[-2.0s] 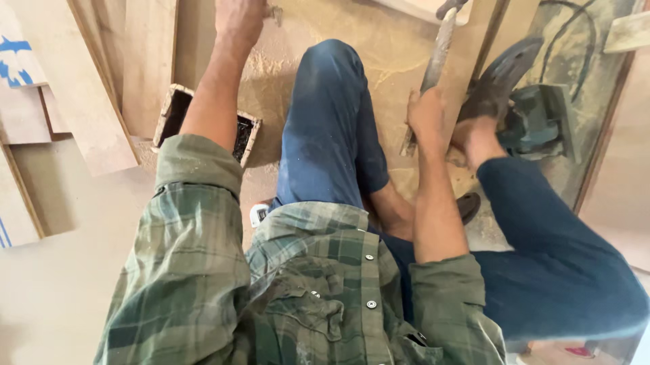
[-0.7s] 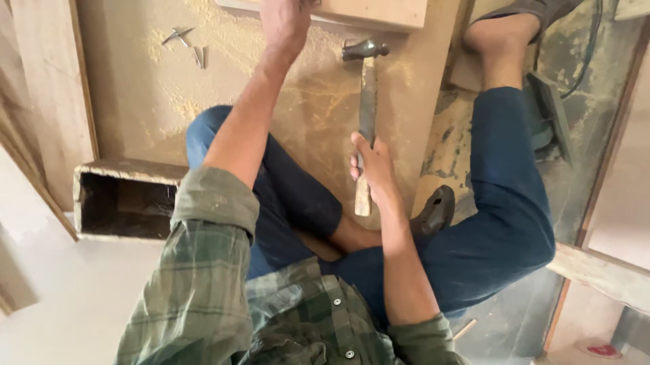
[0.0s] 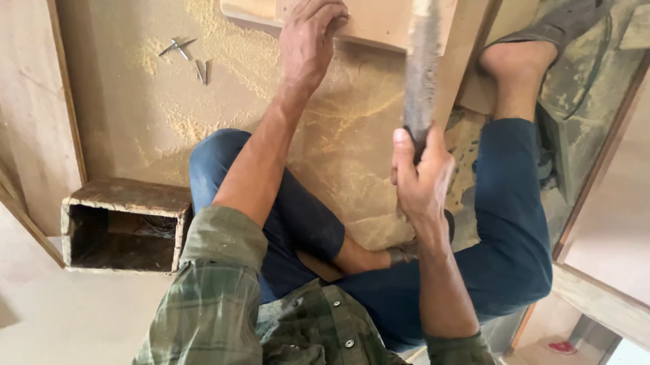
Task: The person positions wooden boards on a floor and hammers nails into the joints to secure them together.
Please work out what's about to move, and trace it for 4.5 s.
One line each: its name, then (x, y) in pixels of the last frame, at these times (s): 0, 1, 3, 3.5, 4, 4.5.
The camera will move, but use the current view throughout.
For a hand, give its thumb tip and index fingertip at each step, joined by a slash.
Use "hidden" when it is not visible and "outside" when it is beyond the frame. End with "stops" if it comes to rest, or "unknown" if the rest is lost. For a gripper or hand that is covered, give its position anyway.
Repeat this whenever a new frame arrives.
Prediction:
ball-peen hammer with wooden handle: (419, 86) (467, 98) (387, 103) (369, 94) (377, 88) (381, 122)
plywood panel joined to wooden boards: (350, 18) (353, 21) (382, 32) (381, 28) (393, 25) (391, 26)
left hand: (346, 18)/(343, 13) (335, 23)/(333, 14) (302, 34)/(315, 24) (308, 37)/(314, 33) (302, 32)/(311, 31) (176, 33)/(172, 28)
right hand: (400, 133)/(404, 129) (429, 137)/(426, 126) (355, 109)/(382, 98) (365, 114)/(390, 103) (364, 119)/(387, 117) (372, 151)/(383, 152)

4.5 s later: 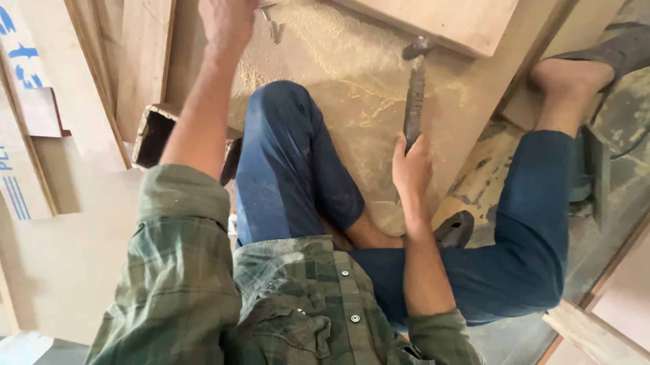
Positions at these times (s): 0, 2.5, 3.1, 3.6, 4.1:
ball-peen hammer with wooden handle: (413, 109) (595, 50) (422, 41) (405, 33) (474, 14)
plywood panel joined to wooden boards: (437, 18) (413, 12) (399, 8) (390, 2) (399, 4)
left hand: (247, 6)/(245, 2) (372, 4)/outside (351, 14)/outside stops
right hand: (400, 135)/(411, 141) (495, 59)/(496, 48) (414, 50)/(429, 55) (397, 53)/(411, 64) (450, 40)/(454, 30)

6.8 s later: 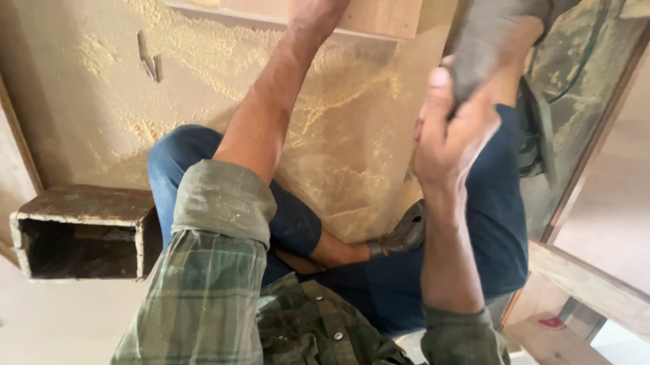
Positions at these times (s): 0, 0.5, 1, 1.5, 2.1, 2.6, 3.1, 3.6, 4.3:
ball-peen hammer with wooden handle: (475, 56) (623, 88) (578, 102) (433, 59) (429, 36) (469, 56) (357, 55) outside outside
plywood panel joined to wooden boards: hidden (341, 2) (333, 2) (336, 3) (337, 5) (338, 9) (307, 9) outside outside
right hand: (433, 81)/(443, 72) (433, 76)/(448, 73) (418, 80)/(429, 74) (407, 77)/(419, 70) (402, 67)/(420, 76) (434, 85)/(444, 71) (354, 92)/(378, 87) (394, 11)/(403, 14) outside

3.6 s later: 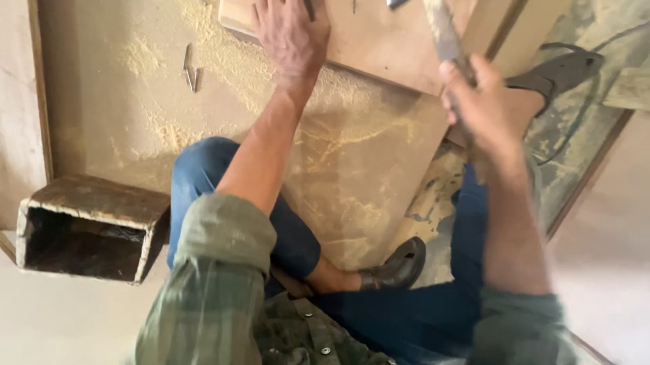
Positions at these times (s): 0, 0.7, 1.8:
ball-peen hammer with wooden handle: (452, 56) outside (474, 9)
plywood panel joined to wooden boards: (366, 35) (362, 4) (356, 10)
right hand: (444, 70)/(448, 73) outside outside/(456, 4)

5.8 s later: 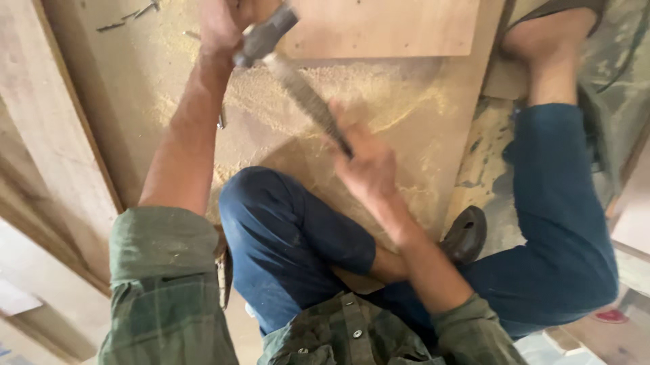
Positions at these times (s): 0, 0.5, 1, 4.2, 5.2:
ball-peen hammer with wooden handle: (313, 104) (335, 91) (345, 143) (500, 86) (438, 154)
plywood panel joined to wooden boards: hidden hidden (346, 24) (341, 32) outside
right hand: (335, 125)/(349, 89) (335, 121)/(354, 84) (336, 174)/(356, 137) (378, 72)/(395, 50) (414, 164)/(447, 154)

